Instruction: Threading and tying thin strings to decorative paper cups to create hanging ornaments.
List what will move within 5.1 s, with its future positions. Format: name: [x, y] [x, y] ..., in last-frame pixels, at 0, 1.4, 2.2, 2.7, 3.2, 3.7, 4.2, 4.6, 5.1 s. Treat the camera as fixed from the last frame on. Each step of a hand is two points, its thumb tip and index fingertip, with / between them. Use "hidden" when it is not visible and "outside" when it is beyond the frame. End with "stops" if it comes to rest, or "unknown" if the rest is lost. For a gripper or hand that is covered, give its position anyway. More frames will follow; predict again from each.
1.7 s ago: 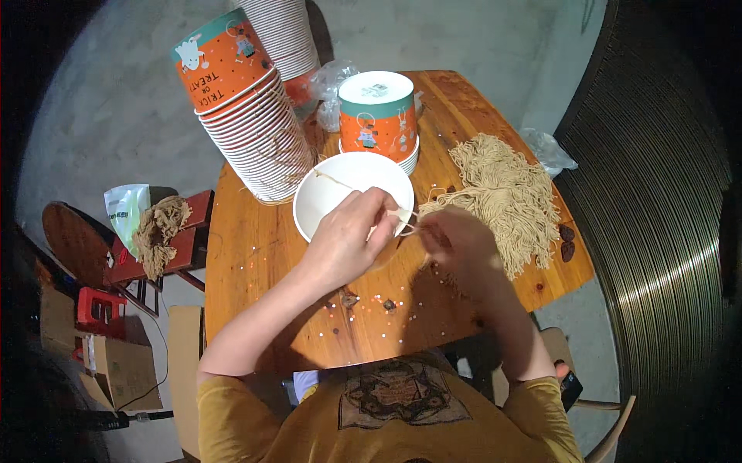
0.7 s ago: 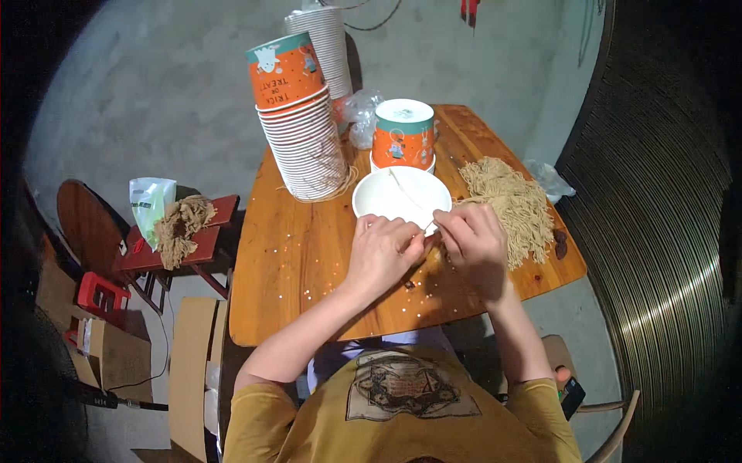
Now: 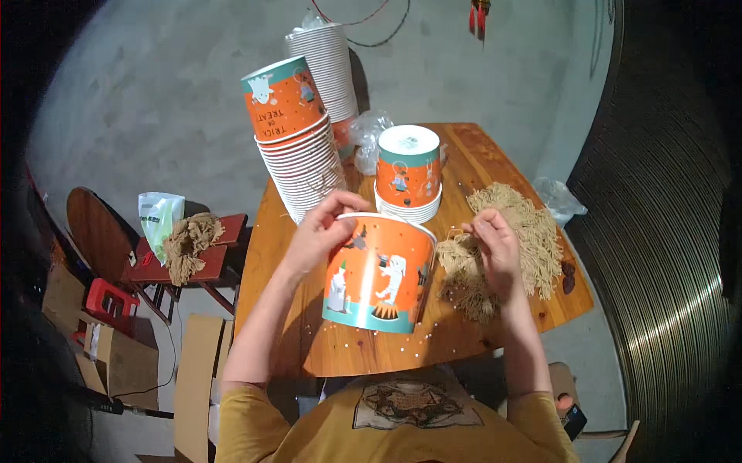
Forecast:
orange Halloween paper cup: [378, 273] [278, 55] [286, 102] stops
orange Halloween paper cup: [408, 167] [408, 167] [403, 169] [408, 164] [408, 148] [409, 123] [442, 139] [377, 213] [380, 224]
left hand: [354, 223]/[363, 210] [259, 65]/[251, 58] [334, 199]/[329, 194] [422, 210]/[377, 186] [414, 197]/[379, 177] [410, 195]/[380, 179] [399, 154]/[401, 136] [373, 249]/[383, 232] [372, 264]/[385, 246]
right hand: [478, 222]/[473, 220] [307, 64]/[314, 60] [400, 153]/[409, 144] [403, 150]/[411, 145] [402, 133]/[409, 128] [410, 95]/[418, 93] [509, 154]/[504, 152] [505, 259]/[509, 261] [507, 297]/[511, 296]

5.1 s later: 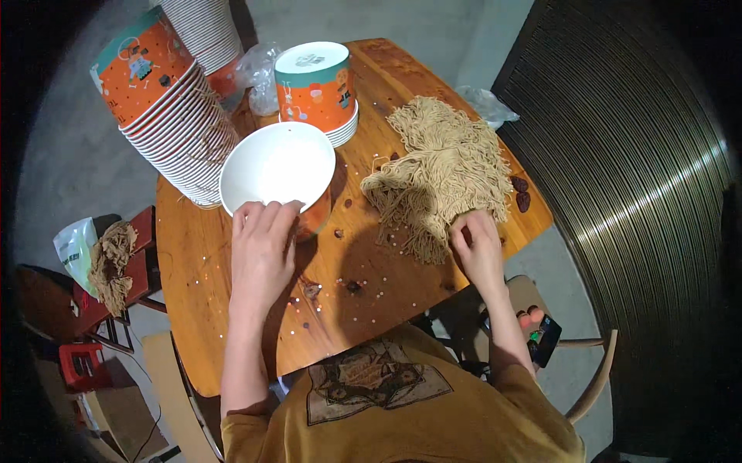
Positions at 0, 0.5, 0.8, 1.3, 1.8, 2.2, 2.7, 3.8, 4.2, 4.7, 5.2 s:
orange Halloween paper cup: [282, 181] [282, 178] [277, 182] [277, 182] [277, 182] [276, 180] [256, 194] [224, 214] [228, 212] [240, 207] [238, 206]
thin beige string: hidden hidden hidden [342, 275] [336, 252] [358, 231] [336, 198] [260, 205] [275, 205] [292, 204] [279, 185]
left hand: [286, 234]/[294, 209] [292, 227]/[296, 203] [358, 282]/[348, 249] [333, 299]/[335, 300] [329, 279]/[323, 265] [292, 244]/[298, 203] [299, 195]/[284, 175] [233, 250]/[240, 200] [248, 234]/[259, 206] [278, 205]/[275, 208] [273, 191]/[271, 180]
right hand: [458, 229]/[463, 227] [448, 231]/[451, 228] [383, 258]/[387, 248] [346, 249]/[351, 239] [348, 256]/[345, 251] [368, 233]/[370, 235] [345, 204]/[349, 203] [269, 211]/[274, 202] [277, 213]/[282, 204] [295, 214]/[302, 204] [282, 190]/[286, 191]

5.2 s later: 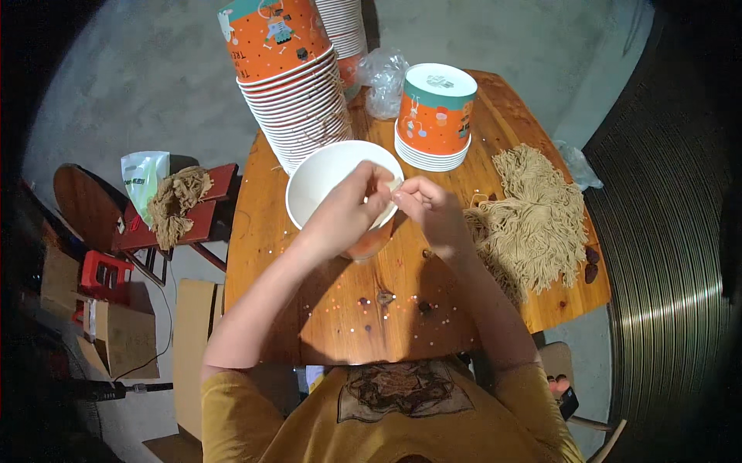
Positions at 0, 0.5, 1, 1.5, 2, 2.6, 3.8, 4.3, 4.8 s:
orange Halloween paper cup: [347, 197] [354, 201] [361, 209] stops
thin beige string: [393, 192] [405, 182] [407, 210] [427, 200] [424, 206] [407, 225] [414, 214] [416, 214] [421, 210]
left hand: [387, 195]/[386, 184] [403, 202]/[400, 201] [412, 208]/[413, 205] [418, 215]/[420, 218] [418, 213]/[419, 218] [418, 214]/[419, 215] [405, 224]/[404, 213] [401, 217]/[398, 216] [410, 222]/[408, 196]
right hand: [394, 198]/[396, 199] [422, 210]/[421, 214] [398, 191]/[404, 193] [435, 203]/[436, 205] [426, 225]/[433, 220] [410, 228]/[427, 227] [419, 220]/[425, 217] [417, 221]/[425, 219] [422, 216]/[427, 216]

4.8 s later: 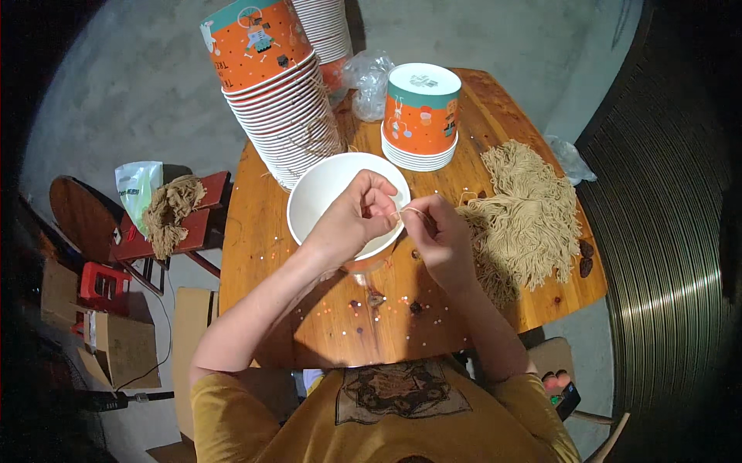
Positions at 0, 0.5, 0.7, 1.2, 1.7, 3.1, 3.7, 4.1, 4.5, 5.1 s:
orange Halloween paper cup: [349, 211] [348, 211] [348, 210] [350, 210] [350, 211] [353, 200] [355, 203] [361, 200] [369, 195] [344, 242]
thin beige string: [406, 211] [410, 215] [408, 216] [408, 216] [409, 216] [414, 223] [380, 198] [396, 197] [398, 183] [413, 193]
left hand: [395, 223]/[393, 197] [400, 217]/[394, 189] [400, 217]/[396, 191] [394, 213]/[393, 213] [396, 211]/[392, 213] [377, 250]/[368, 241] [377, 226]/[370, 228] [378, 242]/[369, 242] [327, 233]/[336, 223] [299, 219]/[307, 204]
right hand: [408, 217]/[413, 216] [411, 223]/[414, 209] [411, 221]/[415, 212] [420, 218]/[422, 215] [421, 218]/[423, 213] [445, 219]/[445, 219] [384, 174]/[380, 181] [417, 155]/[406, 165] [422, 164]/[413, 174] [540, 165]/[519, 145]

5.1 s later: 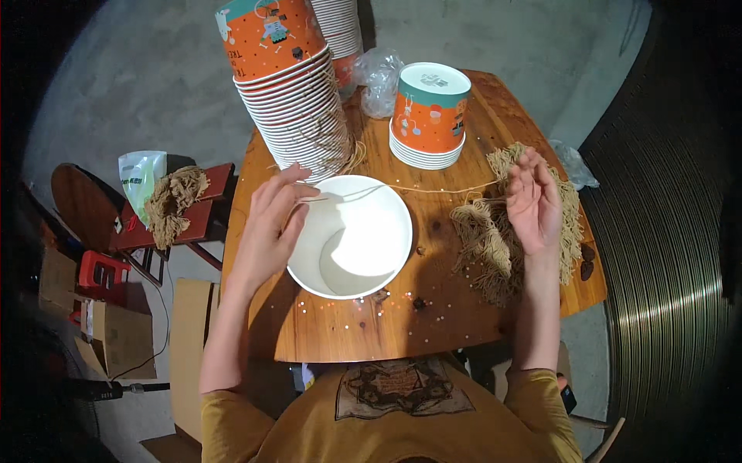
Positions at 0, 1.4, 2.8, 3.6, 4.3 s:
orange Halloween paper cup: [349, 236] [342, 237] [329, 226] [355, 206] [366, 205]
thin beige string: [417, 190] [364, 189] [359, 182] [389, 173] [405, 163]
left hand: [305, 212]/[313, 198] [394, 252]/[390, 245] [314, 222]/[323, 199] [345, 219]/[347, 206] [368, 217]/[367, 206]
right hand: [542, 166]/[523, 146] [421, 243]/[420, 240] [381, 237]/[378, 232] [389, 227]/[385, 222] [394, 224]/[395, 221]

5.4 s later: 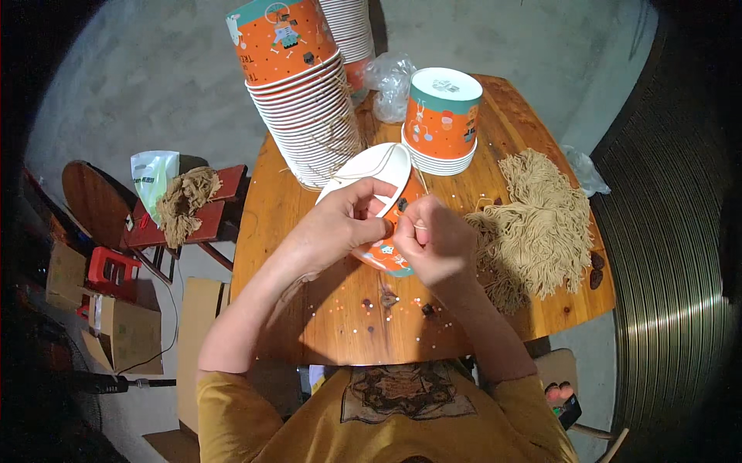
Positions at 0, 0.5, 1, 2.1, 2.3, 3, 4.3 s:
orange Halloween paper cup: [374, 212] [384, 215] [413, 218] [420, 223] stops
thin beige string: [417, 171] [410, 162] [450, 203] [430, 207] [444, 211] [454, 213] [437, 211]
left hand: [388, 228]/[393, 199] [420, 232]/[423, 238] [437, 222]/[436, 219] [465, 257]/[465, 257] [478, 259]/[481, 259] [480, 256]/[465, 260] [465, 263]/[462, 245]
right hand: [403, 223]/[415, 219] [430, 241]/[439, 238] [474, 258]/[481, 249] [468, 241]/[473, 233] [472, 236]/[477, 228] [488, 260]/[498, 252] [485, 253]/[486, 245]

